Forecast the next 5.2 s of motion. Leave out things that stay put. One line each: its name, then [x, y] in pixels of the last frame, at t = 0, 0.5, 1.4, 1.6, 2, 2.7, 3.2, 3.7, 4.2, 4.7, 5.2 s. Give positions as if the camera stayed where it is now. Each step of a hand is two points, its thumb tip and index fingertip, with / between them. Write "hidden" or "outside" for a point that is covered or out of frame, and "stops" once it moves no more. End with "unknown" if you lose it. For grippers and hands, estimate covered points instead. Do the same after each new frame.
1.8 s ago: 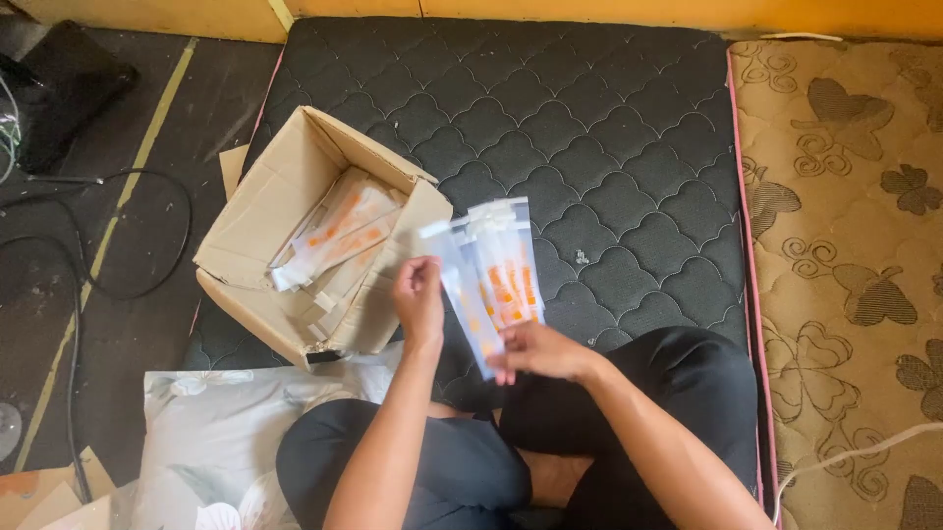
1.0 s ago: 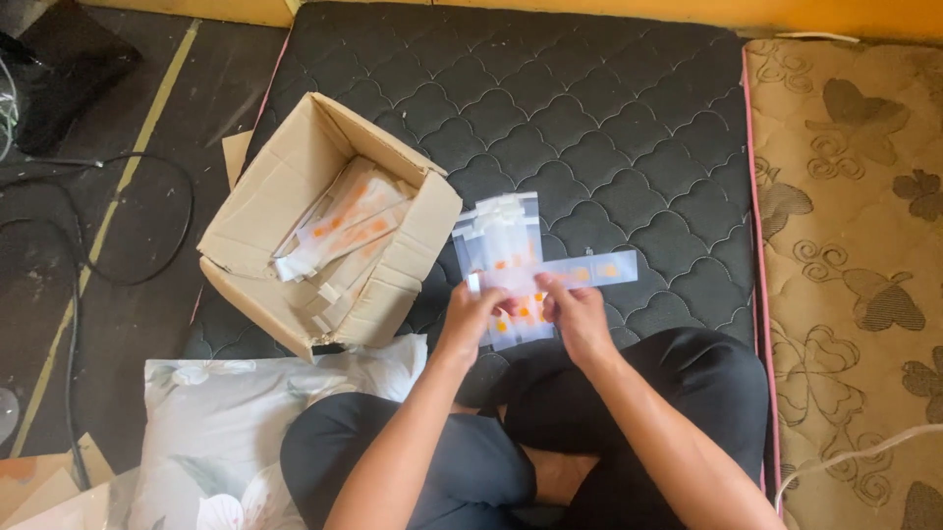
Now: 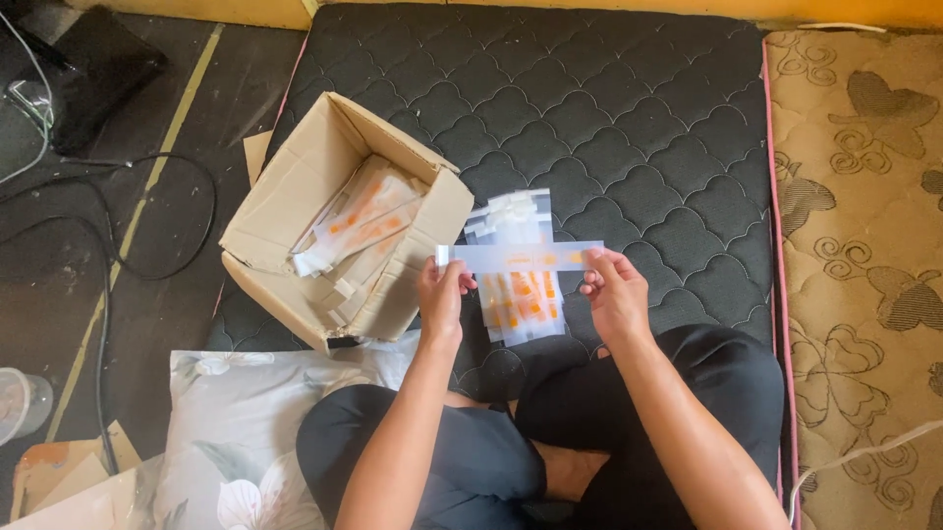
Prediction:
clear plastic sleeve with orange print: [520, 256] [520, 257] [518, 256] [527, 255] [574, 293] [498, 299] [484, 316] [484, 317] [484, 320] [502, 310] [529, 294]
left hand: [463, 263]/[461, 265] [462, 264]/[460, 265] [460, 265]/[458, 264] [471, 270]/[469, 268] [522, 320]/[531, 301] [454, 250]/[455, 247] [456, 248]/[453, 245] [447, 249]/[444, 247] [448, 248]/[445, 248] [483, 273]/[479, 273] [510, 293]/[521, 274]
right hand: [591, 255]/[593, 252] [591, 254]/[592, 252] [584, 257]/[588, 256] [593, 255]/[595, 251] [580, 258]/[580, 253] [509, 314]/[500, 316] [502, 368]/[503, 373] [509, 368]/[508, 374] [511, 372]/[507, 373] [520, 332]/[519, 330] [557, 274]/[523, 277]

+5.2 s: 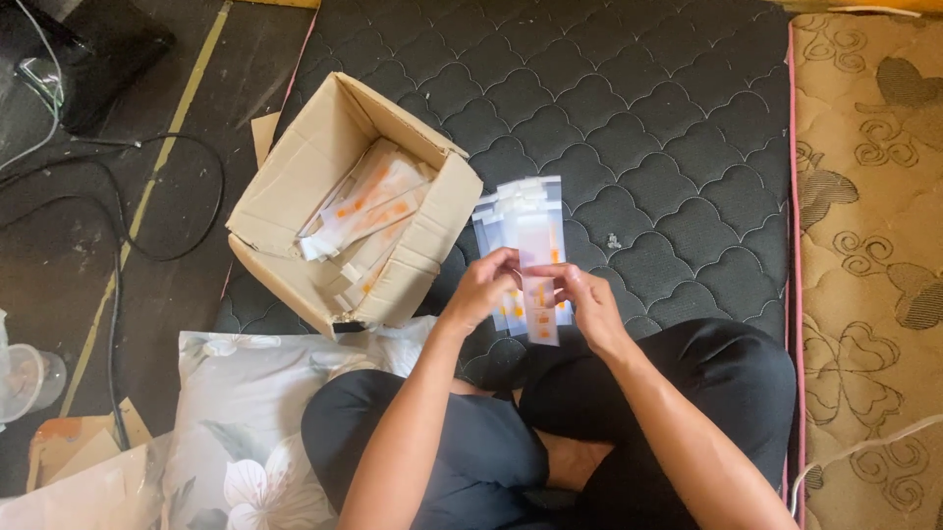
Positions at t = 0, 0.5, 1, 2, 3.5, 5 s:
clear plastic sleeve with orange print: [538, 283] [515, 292] [490, 292] [498, 292] [476, 272] hidden
left hand: [518, 282]/[530, 262] [501, 253]/[500, 255] [475, 240]/[474, 239] [483, 242]/[481, 242] [380, 233]/[380, 225] [308, 203]/[232, 191]
right hand: [568, 263]/[531, 265] [544, 273]/[509, 281] [508, 351]/[505, 368] [514, 362]/[514, 369] [457, 297]/[453, 274] [346, 180]/[343, 163]

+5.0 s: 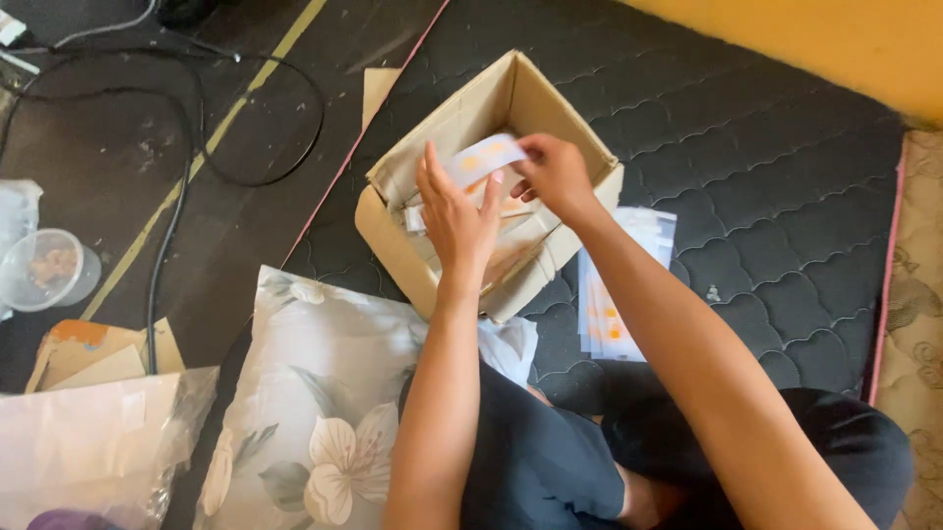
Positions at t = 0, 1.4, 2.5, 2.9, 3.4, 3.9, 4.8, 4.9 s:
clear plastic sleeve with orange print: [480, 159] [712, 328] [693, 306] [682, 309] [728, 327] [681, 362] [647, 331] [652, 333]
left hand: [495, 179]/[425, 145] [636, 311]/[631, 327] [624, 293]/[621, 302] [617, 290]/[614, 298] [667, 325]/[650, 309] [663, 273]/[662, 277] [631, 240]/[629, 242] [634, 242]/[633, 245]
right hand: [514, 165]/[512, 148] [783, 342]/[775, 343] [766, 315]/[761, 322] [746, 322]/[747, 321] [732, 302]/[732, 284] [694, 348]/[690, 316] [666, 414]/[663, 404] [669, 418]/[666, 407]

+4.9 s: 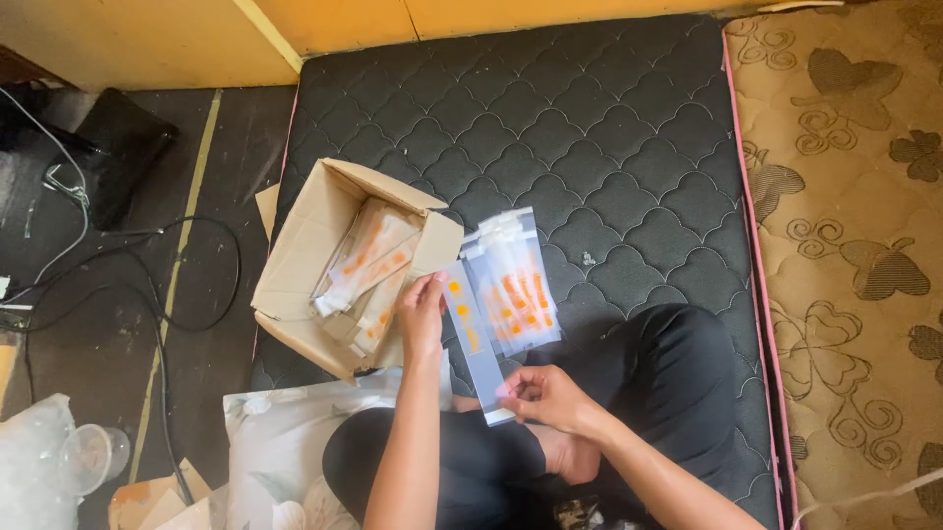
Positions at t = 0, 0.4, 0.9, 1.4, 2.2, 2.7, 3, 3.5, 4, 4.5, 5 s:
clear plastic sleeve with orange print: [476, 343] [479, 341] [480, 342] [511, 321] [501, 327] [497, 326] [501, 326] [502, 326] [496, 326] [523, 328] [524, 364]
left hand: [442, 276]/[446, 276] [448, 275]/[452, 275] [442, 281]/[444, 279] [440, 340]/[441, 343] [429, 349]/[432, 353] [424, 347]/[429, 351] [427, 346]/[433, 350] [428, 345]/[433, 349] [424, 346]/[429, 350] [483, 374]/[478, 380] [480, 336]/[486, 329]
right hand: [501, 407]/[501, 398] [504, 404]/[505, 397] [513, 402]/[509, 395] [548, 344]/[537, 338] [544, 314]/[545, 319] [549, 308]/[551, 315] [553, 308]/[553, 313] [553, 308]/[554, 313] [552, 312]/[552, 316] [554, 286]/[550, 289] [502, 328]/[501, 322]

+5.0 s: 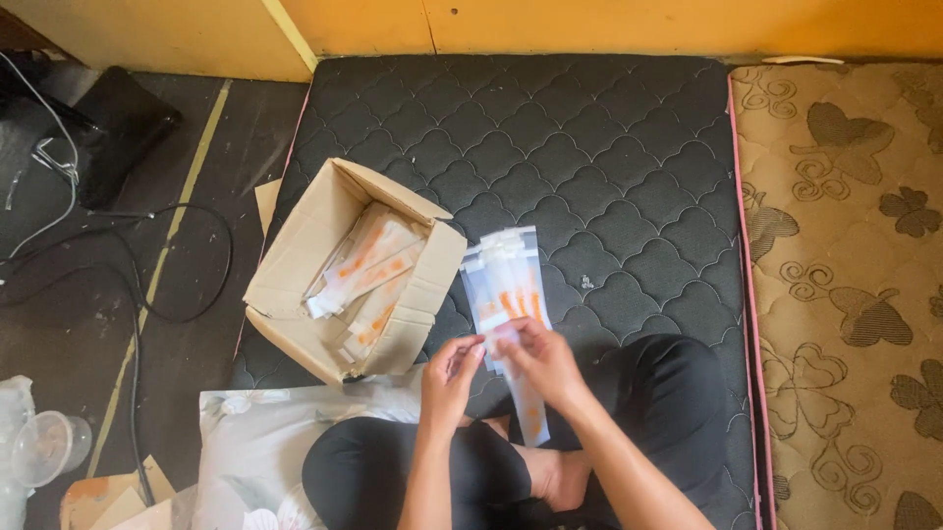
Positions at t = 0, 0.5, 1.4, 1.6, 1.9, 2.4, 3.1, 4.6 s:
clear plastic sleeve with orange print: [522, 380] [505, 375] [485, 335] [485, 334] [484, 331] [491, 348] [485, 329] [503, 385]
left hand: [480, 348]/[485, 342] [467, 315]/[469, 320] [451, 277]/[454, 280] [454, 274]/[456, 277] [455, 272]/[456, 277] [482, 335]/[481, 339] [449, 303]/[460, 297] [479, 311]/[481, 317]
right hand: [502, 342]/[501, 336] [494, 364]/[495, 354] [508, 398]/[504, 393] [507, 397]/[504, 389] [507, 394]/[502, 387] [499, 372]/[498, 364] [499, 297]/[473, 306] [524, 446]/[513, 446]

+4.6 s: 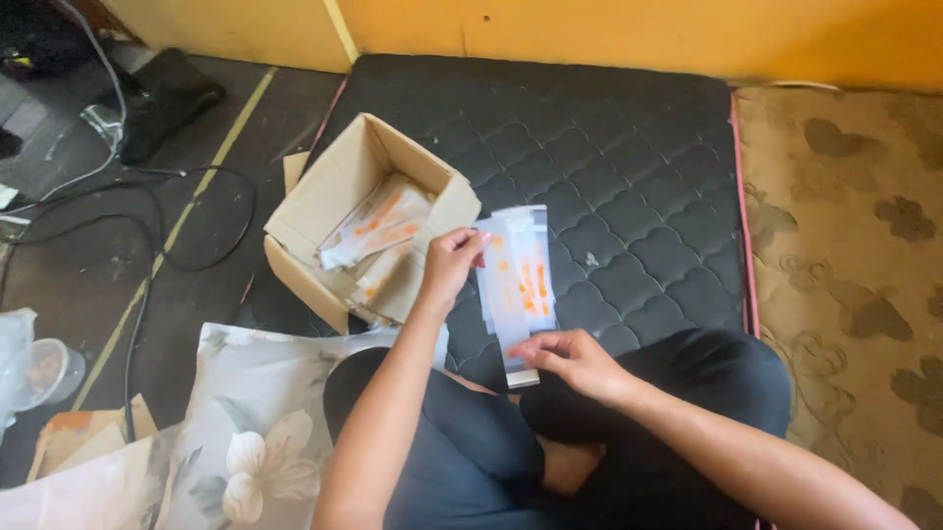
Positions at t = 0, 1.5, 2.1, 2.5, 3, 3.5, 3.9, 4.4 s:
clear plastic sleeve with orange print: [505, 302] [524, 254] [530, 266] [510, 249] [514, 249] [511, 252] [507, 251] [537, 270]
left hand: [489, 236]/[490, 244] [461, 246]/[461, 242] [474, 262]/[472, 269] [446, 259]/[448, 262] [449, 258]/[453, 257] [446, 259]/[449, 259] [441, 260]/[445, 261] [498, 320]/[501, 319]
right hand: [522, 352]/[510, 356] [566, 275]/[596, 240] [496, 262]/[499, 276] [540, 247]/[543, 252] [550, 243]/[553, 246] [548, 246]/[550, 248] [542, 249]/[545, 250] [547, 242]/[546, 238]

